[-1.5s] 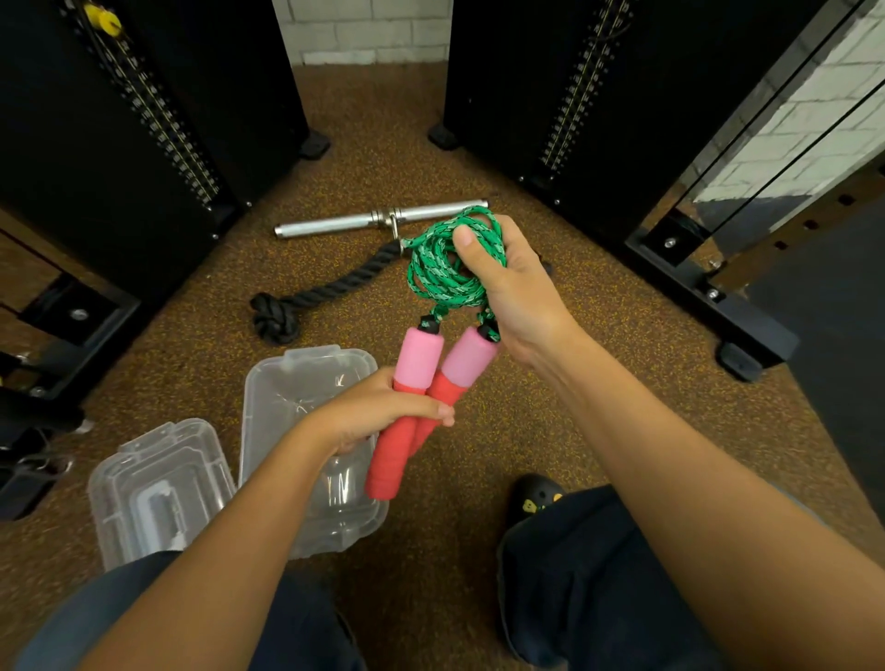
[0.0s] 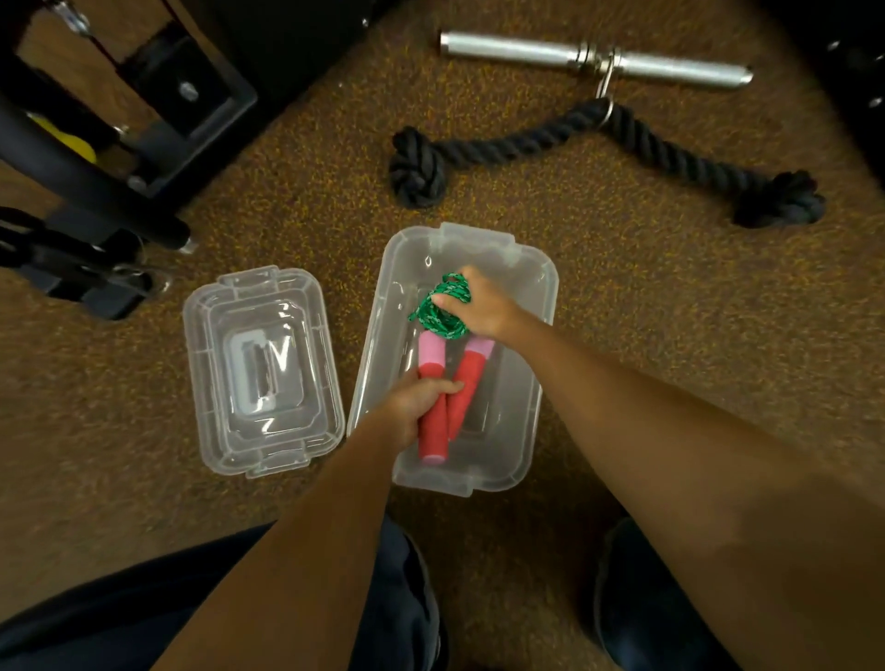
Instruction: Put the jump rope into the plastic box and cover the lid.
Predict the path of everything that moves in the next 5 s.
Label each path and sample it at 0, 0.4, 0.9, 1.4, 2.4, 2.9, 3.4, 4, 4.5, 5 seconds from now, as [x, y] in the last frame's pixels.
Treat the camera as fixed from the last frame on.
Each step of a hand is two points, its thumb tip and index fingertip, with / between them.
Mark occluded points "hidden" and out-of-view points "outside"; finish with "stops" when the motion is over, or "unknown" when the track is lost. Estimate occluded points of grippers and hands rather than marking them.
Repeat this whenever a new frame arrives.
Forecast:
clear plastic lid with handle: [263, 371] [263, 371] [263, 371] [263, 371] [231, 357] [213, 350] [216, 291] [400, 317] [459, 355] [453, 360]
left hand: [467, 390]/[450, 376] [452, 370]/[428, 363] [456, 360]/[397, 349] [368, 226]/[378, 235] unknown
right hand: [427, 297]/[452, 282] [447, 303]/[470, 309] [461, 303]/[481, 291] [440, 268]/[434, 256] [299, 334]/[334, 337] [284, 309]/[322, 304] [330, 283]/[366, 281] [503, 310]/[513, 303] [536, 369]/[552, 364] [528, 373]/[544, 371]

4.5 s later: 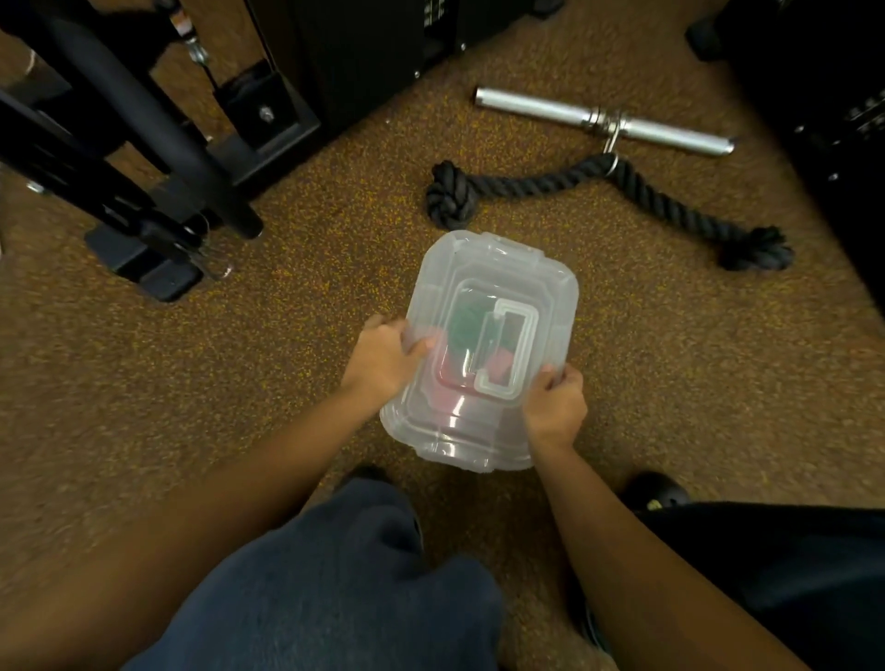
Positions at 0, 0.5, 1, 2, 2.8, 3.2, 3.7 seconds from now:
clear plastic box: [478, 365] [478, 365] [475, 362] [476, 360] [479, 343] stops
left hand: [427, 337]/[408, 341] [419, 343]/[411, 362] [405, 314]/[421, 344] [447, 433]/[435, 438] [393, 317]/[385, 314] [402, 304]/[387, 304] [398, 303]/[378, 307]
right hand: [550, 364]/[562, 364] [542, 368]/[554, 370] [552, 330]/[524, 347] [474, 241]/[509, 245] [566, 285]/[600, 325] [572, 319]/[603, 330] [576, 318]/[610, 324]

